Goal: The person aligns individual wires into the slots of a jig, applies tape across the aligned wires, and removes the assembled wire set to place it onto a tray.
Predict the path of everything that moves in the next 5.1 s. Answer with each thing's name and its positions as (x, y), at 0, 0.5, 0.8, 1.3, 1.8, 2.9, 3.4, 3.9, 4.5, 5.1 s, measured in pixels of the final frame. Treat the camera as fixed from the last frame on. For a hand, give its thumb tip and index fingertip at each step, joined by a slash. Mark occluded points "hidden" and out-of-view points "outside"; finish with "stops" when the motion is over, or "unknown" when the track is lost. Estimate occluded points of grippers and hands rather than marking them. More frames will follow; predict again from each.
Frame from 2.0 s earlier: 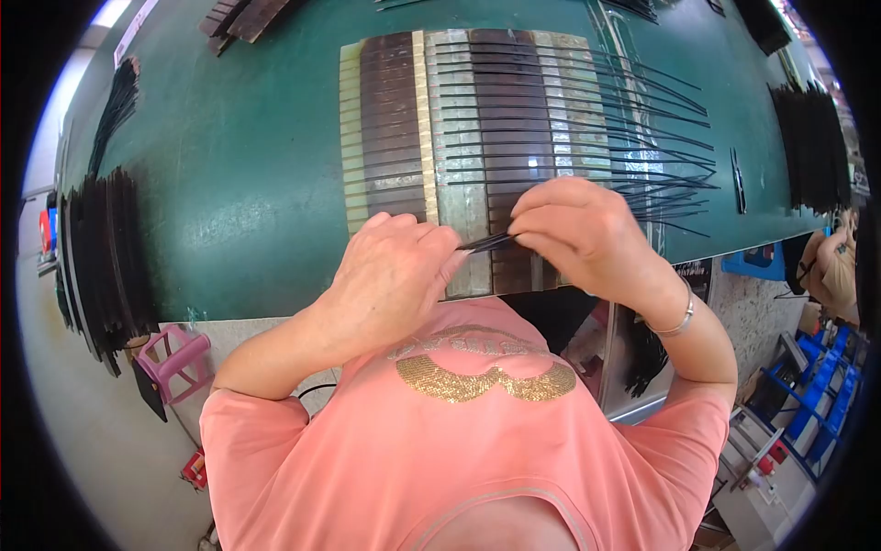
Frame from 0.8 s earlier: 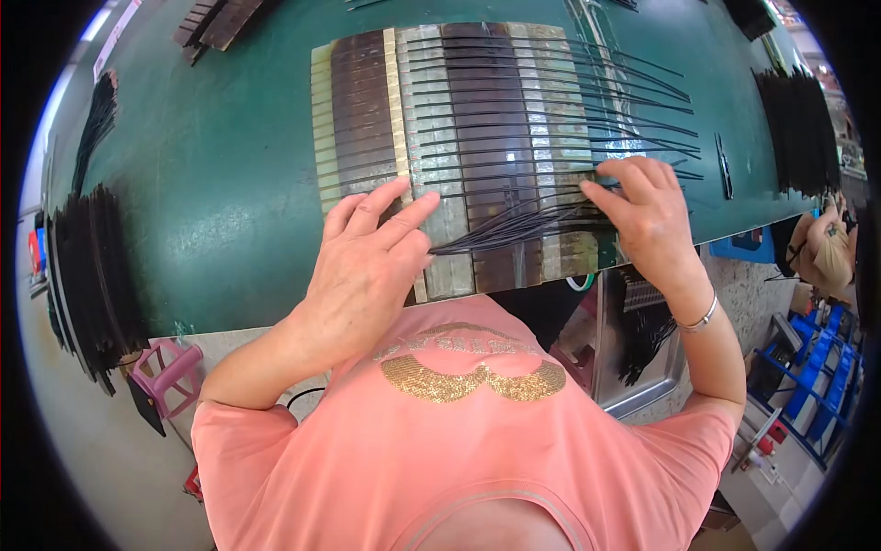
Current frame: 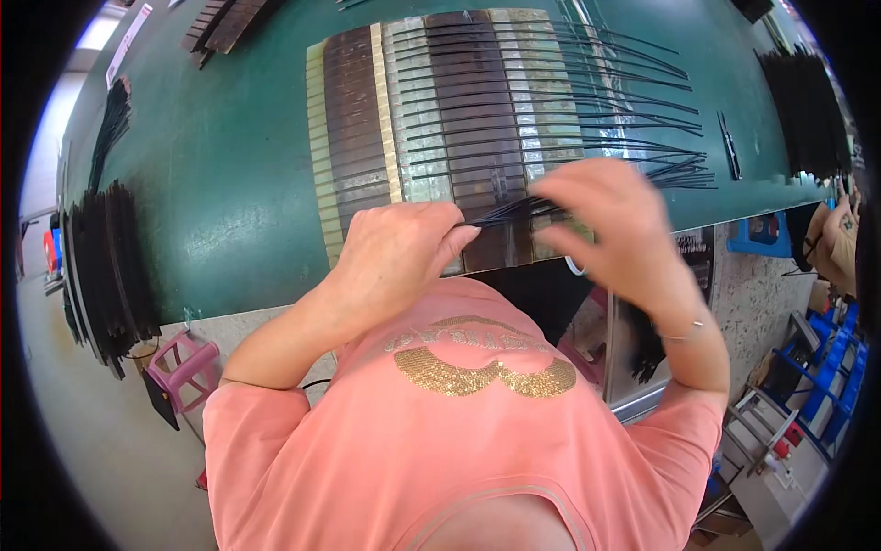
small bunch of black wires: (537, 207) (509, 213) (481, 224) (508, 203) (481, 228) (496, 243) (516, 221) (488, 273) (477, 266) (529, 241)
single black wire: hidden (490, 186) (451, 187) (495, 178) (462, 183) (462, 183) (462, 183) hidden hidden hidden
single black wire: hidden hidden hidden hidden hidden (473, 199) (513, 190) (473, 195) stops
single black wire: hidden hidden hidden hidden hidden hidden hidden hidden (444, 216) (543, 200)
left hand: (459, 235)/(446, 229) (436, 246)/(441, 228) (422, 255)/(424, 237) (405, 245)/(413, 229) (431, 251)/(431, 237) (423, 278)/(425, 265) (413, 266)/(411, 259) (428, 295)/(438, 281) (411, 283)/(417, 267) (406, 270)/(409, 264)
right hand: (555, 221)/(548, 187) (517, 186)/(513, 181) (471, 186)/(464, 183) (540, 191)/(523, 176) (508, 231)/(493, 212) (499, 203)/(491, 196) (568, 208)/(545, 191) (500, 239)/(496, 226) (463, 211)/(452, 210) (602, 216)/(582, 193)

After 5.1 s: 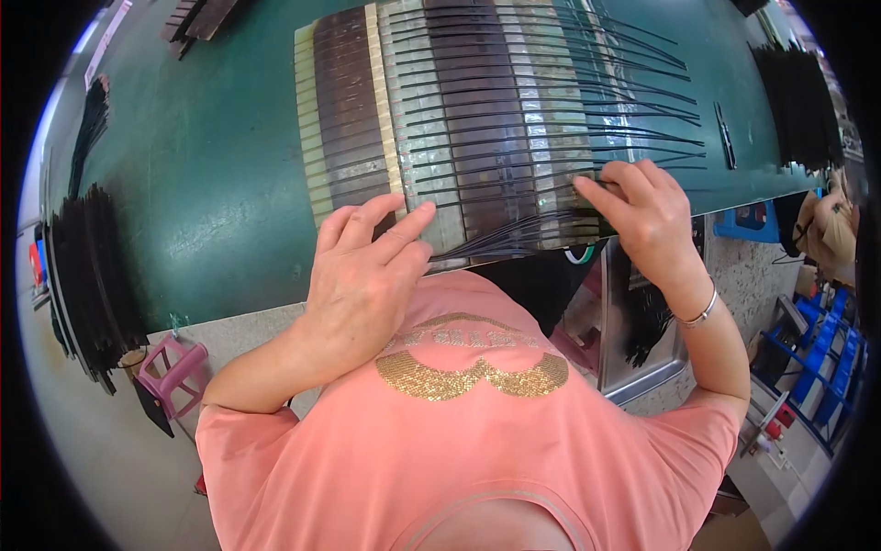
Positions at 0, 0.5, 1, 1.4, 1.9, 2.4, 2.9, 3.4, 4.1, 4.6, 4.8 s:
small bunch of black wires: (537, 231) (513, 234) (516, 242) (518, 241) (518, 230) (562, 247) (472, 255) (501, 277) (515, 253) (466, 279) (475, 283)
single black wire: (551, 189) (500, 197) (513, 196) (519, 196) (491, 198) (491, 198) (491, 198) (491, 198) hidden hidden hidden
single black wire: hidden hidden hidden hidden hidden hidden hidden (478, 232) (517, 212) (486, 220) (486, 220)
left hand: (408, 265)/(412, 259) (418, 266)/(426, 259) (418, 260)/(422, 253) (419, 263)/(425, 253) (416, 243)/(426, 231) (455, 277)/(446, 269) (453, 267)/(448, 254) (439, 298)/(444, 284) (414, 282)/(414, 275) (442, 296)/(440, 287) (433, 298)/(431, 289)
right hand: (609, 206)/(589, 182) (552, 227)/(525, 194) (561, 233)/(538, 193) (565, 232)/(545, 194) (547, 205)/(530, 170) (686, 235)/(675, 204) (493, 255)/(492, 247) (505, 233)/(497, 223) (567, 216)/(547, 205) (501, 285)/(491, 274) (503, 281)/(502, 275)

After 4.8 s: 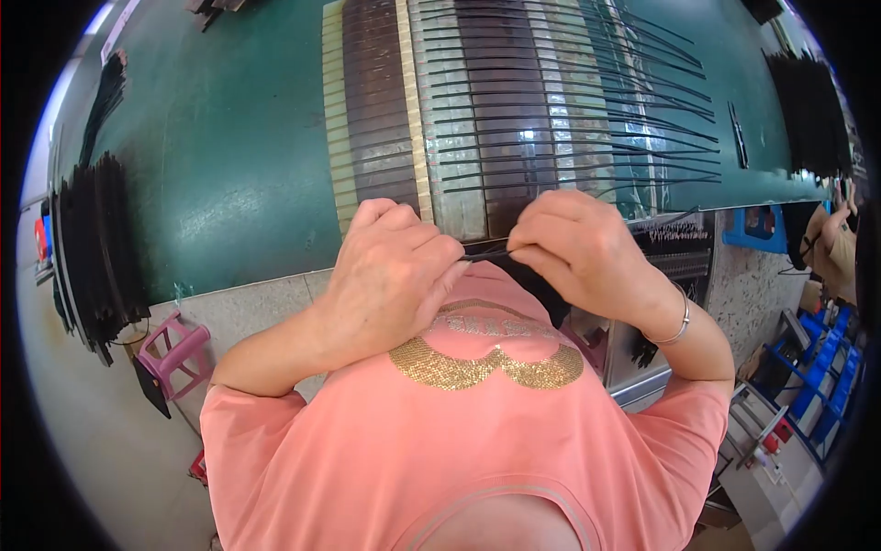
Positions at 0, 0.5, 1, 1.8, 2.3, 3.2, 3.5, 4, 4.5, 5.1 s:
small bunch of black wires: (493, 255) (501, 259) (497, 260) (505, 276) (486, 273) (507, 265) (503, 255) (563, 296) outside hidden
black thread snips: (738, 134) (738, 134) (738, 134) (738, 134) (738, 134) (738, 134) (738, 134) (738, 134) (738, 134) (767, 195)
single black wire: (502, 240) (505, 205) (503, 199) (534, 198) (534, 198) hidden hidden hidden hidden hidden
single black wire: hidden hidden hidden (530, 235) (498, 217) (548, 198) (556, 195) hidden hidden hidden
left hand: (450, 269)/(448, 259) (441, 276)/(432, 274) (428, 272)/(427, 266) (426, 291)/(434, 281) (421, 290)/(434, 270) (448, 267)/(445, 263) (450, 262)/(449, 257) (497, 303)/(506, 297) outside (393, 36)/outside
right hand: (522, 253)/(521, 246) (523, 207)/(517, 200) (521, 200)/(520, 194) (548, 235)/(548, 225) (523, 221)/(514, 213) (582, 231)/(565, 196) (600, 230)/(582, 194) (545, 322)/(541, 249) (739, 134)/(755, 123) (753, 191)/(757, 171)

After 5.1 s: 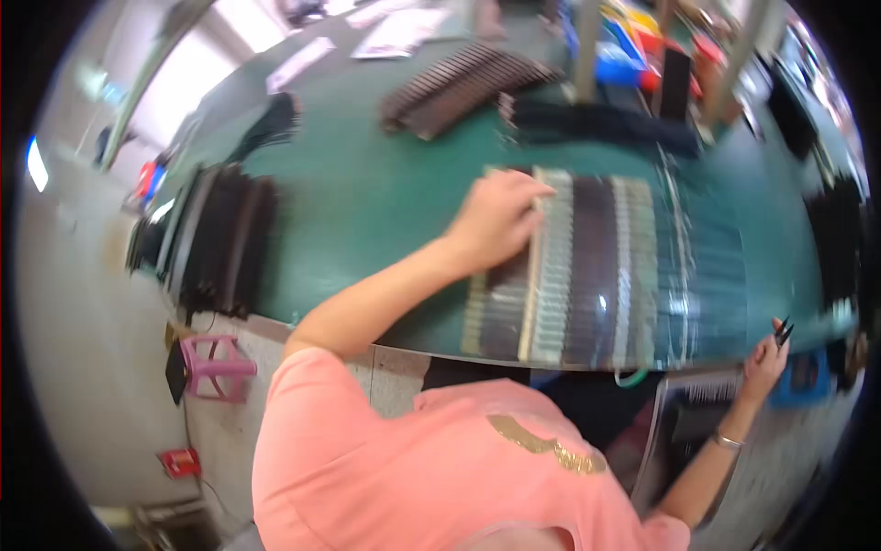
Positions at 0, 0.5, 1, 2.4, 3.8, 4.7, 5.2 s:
black thread snips: (780, 335) (664, 380) (667, 379) (580, 462) (578, 459) (573, 463) (583, 456)
green tape roll: (630, 376) (614, 369) (610, 383) (553, 425) (547, 416) (547, 408) (550, 417)
left hand: (535, 215)/(545, 191) (588, 326)/(608, 314) (620, 380)/(635, 370) (575, 178)/(567, 172) (537, 325)/(578, 306) (535, 319)/(578, 303) (531, 405)/(568, 385)
right hand: (771, 335)/(776, 318) (648, 373)/(652, 377) (654, 381)/(651, 371) (556, 456)/(553, 428) (556, 451)/(554, 424) (555, 449)/(548, 432) (564, 451)/(561, 424)

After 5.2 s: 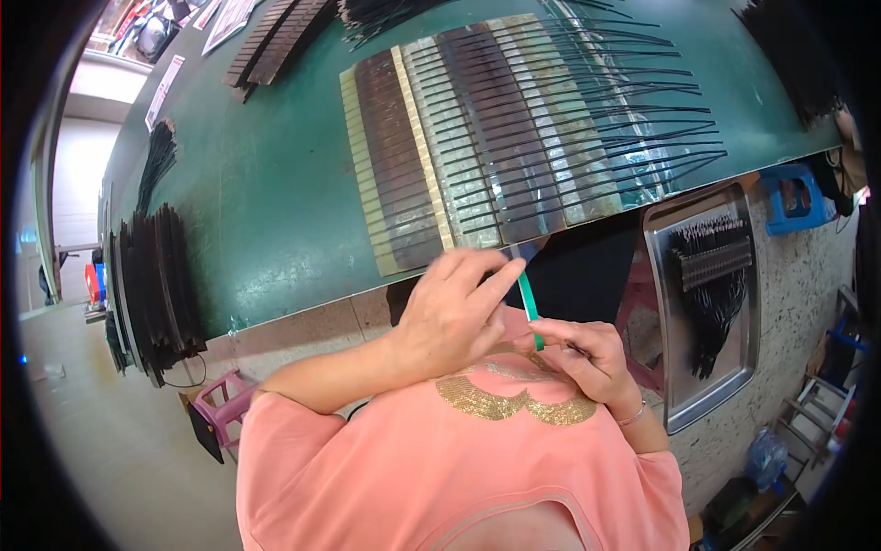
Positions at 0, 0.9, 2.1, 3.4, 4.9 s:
black thread snips: (578, 351) (532, 243) (627, 357) (619, 337) (575, 230)
green tape roll: (531, 311) (534, 337) (580, 316) (576, 293) (574, 338)
left hand: (489, 308)/(520, 267) (523, 299)/(534, 285) (472, 34)/(465, 30) (512, 166)/(537, 122) (566, 298)/(579, 290)
right hand: (551, 352)/(529, 320) (534, 240)/(563, 256) (589, 349)/(583, 319) (589, 329)/(580, 300) (584, 231)/(596, 248)

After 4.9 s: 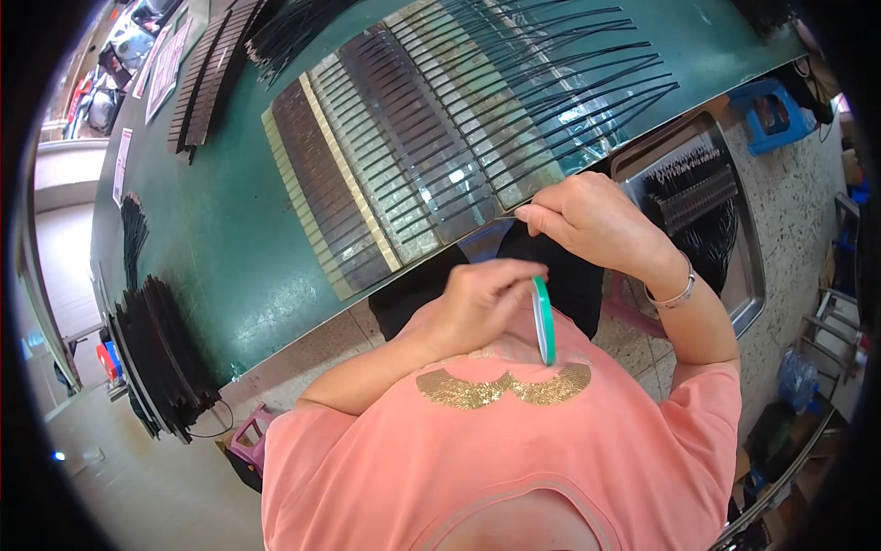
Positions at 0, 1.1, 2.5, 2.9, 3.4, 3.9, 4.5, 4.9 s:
black thread snips: (515, 212) (572, 319) (567, 327) (564, 329) (560, 331) (563, 331) (577, 309) (571, 326)
green tape roll: (542, 321) (518, 288) (506, 282) (504, 283) (500, 283) (502, 282) (510, 289) (502, 308)
left hand: (526, 282)/(538, 270) (439, 172)/(437, 169) (336, 73)/(370, 51) (341, 81)/(379, 60) (356, 98)/(387, 79) (363, 115)/(396, 92) (380, 114)/(405, 96) (377, 119)/(400, 98)
right hand: (522, 212)/(545, 224) (532, 314)/(518, 262) (535, 329)/(504, 302) (532, 329)/(501, 302) (529, 335)/(502, 306) (533, 332)/(506, 311) (544, 316)/(522, 311) (537, 346)/(517, 326)

